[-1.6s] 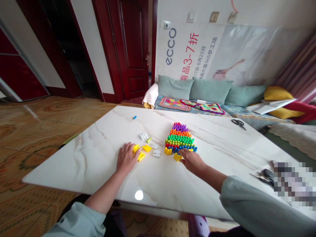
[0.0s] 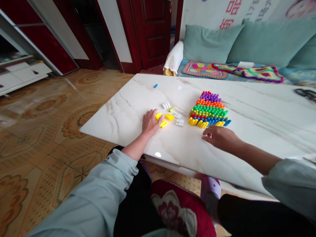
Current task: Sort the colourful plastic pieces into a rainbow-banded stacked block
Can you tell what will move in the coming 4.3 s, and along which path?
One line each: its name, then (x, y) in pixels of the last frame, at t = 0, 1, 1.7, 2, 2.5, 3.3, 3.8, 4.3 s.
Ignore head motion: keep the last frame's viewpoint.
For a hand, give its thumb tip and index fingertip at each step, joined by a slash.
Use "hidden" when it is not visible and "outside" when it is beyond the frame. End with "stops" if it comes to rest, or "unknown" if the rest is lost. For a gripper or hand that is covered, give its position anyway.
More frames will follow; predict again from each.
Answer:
yellow plastic peg piece: (164, 124) (164, 120) (174, 124) (178, 126) (185, 129) (186, 130) (224, 130) (215, 129)
yellow plastic peg piece: (159, 117) (159, 119) (183, 126) stops
left hand: (162, 116)/(158, 110) (166, 117)/(166, 118) (188, 125)/(189, 127) (188, 125)/(189, 126) (187, 123)/(189, 121) (185, 122)/(187, 122) (187, 123)/(187, 123) (188, 124)/(187, 124)
right hand: (204, 137)/(204, 136) (194, 139)/(195, 139) (205, 136)/(204, 137) (207, 142)/(205, 142) (202, 142)/(200, 141) (188, 131)/(185, 127) (228, 129)/(222, 127) (218, 126)/(219, 127)

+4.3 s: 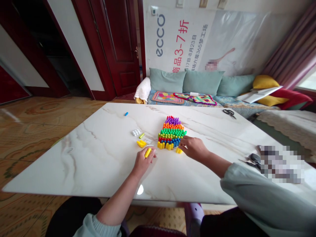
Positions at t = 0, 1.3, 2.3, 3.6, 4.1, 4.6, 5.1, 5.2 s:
yellow plastic peg piece: (148, 153) (155, 151) (188, 150) (185, 146) stops
yellow plastic peg piece: hidden (149, 157) (142, 155) (144, 159) (156, 155) (163, 149) hidden hidden
left hand: (155, 150)/(155, 150) (159, 155)/(158, 147) (138, 143)/(146, 143) (138, 145)/(149, 141) (143, 146)/(152, 144) (139, 145)/(145, 143) (141, 151)/(144, 142) (141, 149)/(143, 144)
right hand: (181, 147)/(181, 147) (159, 152)/(157, 151) (187, 144)/(191, 151) (152, 162)/(142, 156) (159, 154)/(157, 154) (166, 149)/(165, 147) (168, 161)/(165, 159) (167, 162)/(164, 160)

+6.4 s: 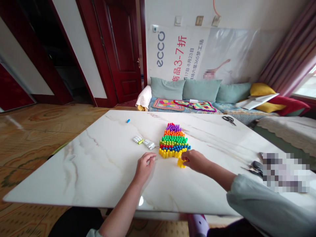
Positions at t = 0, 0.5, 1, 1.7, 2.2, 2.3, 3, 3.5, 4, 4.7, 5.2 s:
yellow plastic peg piece: (182, 163) (172, 157) (171, 156) hidden hidden hidden hidden hidden hidden hidden hidden
olive-green plastic peg: (141, 142) (141, 142) (149, 152) (162, 168) (168, 165) (169, 165) (190, 141) hidden hidden hidden hidden
white plastic peg piece: (151, 146) (151, 146) (151, 146) (151, 146) (151, 146) (151, 146) (151, 146) (151, 146) (151, 146) (146, 151) (158, 184)
white plastic peg piece: (147, 143) (147, 143) (147, 143) (147, 143) (147, 143) (147, 143) (147, 143) (147, 143) (147, 143) (148, 155) (149, 165)
white plastic peg piece: (137, 139) (137, 139) (137, 139) (137, 139) (137, 139) (137, 139) (137, 139) (137, 139) (137, 139) (141, 141) (145, 177)
left hand: (154, 158)/(157, 156) (153, 157)/(157, 156) (142, 146)/(145, 141) (156, 169)/(159, 169) (162, 163)/(161, 164) (160, 159)/(160, 161) (159, 159)/(160, 160) (159, 159)/(160, 160) (144, 145)/(139, 136) (149, 153)/(149, 148) (149, 169)/(149, 156)
right hand: (186, 163)/(184, 162) (175, 158)/(176, 158) (172, 171)/(170, 167) (164, 168)/(161, 161) (168, 167)/(164, 163) (171, 163)/(165, 159) (190, 142)/(187, 141) (189, 137)/(188, 137) (168, 157)/(166, 160) (168, 162)/(167, 165) (158, 177)/(154, 171)

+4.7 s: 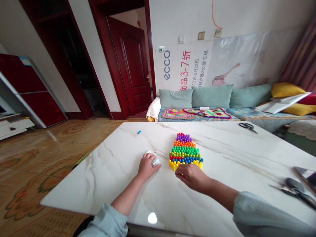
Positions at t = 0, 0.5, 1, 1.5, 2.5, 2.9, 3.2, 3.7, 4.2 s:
white plastic peg piece: (156, 162) (169, 199) (171, 206) (174, 210) (190, 175) (190, 172) hidden hidden hidden
white plastic peg piece: (158, 164) (158, 175) (160, 178) (160, 176) (175, 180) (175, 180) (177, 181) stops
white plastic peg piece: (149, 153) (152, 185) (156, 188) hidden hidden hidden hidden hidden hidden
left hand: (159, 165)/(158, 159) (159, 182)/(159, 168) (168, 199)/(166, 171) (161, 182)/(167, 177) (177, 184)/(180, 178) (176, 183)/(178, 177) (178, 186)/(179, 177) (180, 187)/(182, 176) (175, 180)/(179, 176)
right hand: (178, 175)/(177, 178) (168, 191)/(164, 184) (174, 218)/(168, 199) (183, 211)/(171, 203) (192, 179)/(194, 175) (192, 176)/(195, 172) (186, 184)/(183, 178) (183, 181)/(179, 174) (176, 181)/(178, 178)

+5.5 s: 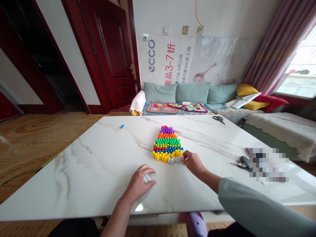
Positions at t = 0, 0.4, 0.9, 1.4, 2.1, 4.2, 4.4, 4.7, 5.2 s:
white plastic peg piece: (147, 178) (153, 174) (158, 174) (164, 165) (164, 164) stops
left hand: (155, 181)/(156, 175) (150, 158)/(157, 164) (153, 162)/(160, 163) (157, 172)/(157, 168) (163, 167)/(162, 164) unknown
right hand: (185, 159)/(183, 157) (166, 171)/(161, 166) (161, 176)/(157, 174) (167, 166)/(167, 166) (178, 146)/(177, 146) (194, 153)/(191, 151) (191, 152)/(190, 151) (189, 153)/(188, 148) (189, 153)/(187, 148)

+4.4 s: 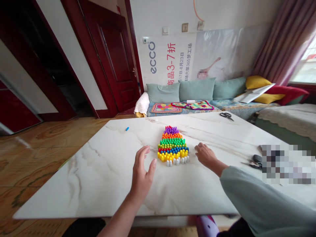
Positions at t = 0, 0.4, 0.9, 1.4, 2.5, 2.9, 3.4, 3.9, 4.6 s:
blue plastic peg: (127, 128) (127, 128) (130, 127) (149, 149) (175, 174) (195, 154) (190, 159) (188, 160) (191, 158)
left hand: (150, 162)/(147, 151) (132, 142)/(131, 136) (134, 130)/(132, 130) (153, 160)/(152, 152) (172, 172)/(174, 174) (161, 168)/(157, 155) (162, 169)/(157, 155) stops
right hand: (197, 152)/(195, 151) (195, 153)/(193, 148) (194, 153)/(192, 148) (195, 153)/(193, 148) (176, 173)/(173, 171) (198, 156)/(195, 155) (195, 159)/(190, 154) (191, 161)/(191, 158) (193, 159)/(191, 158)

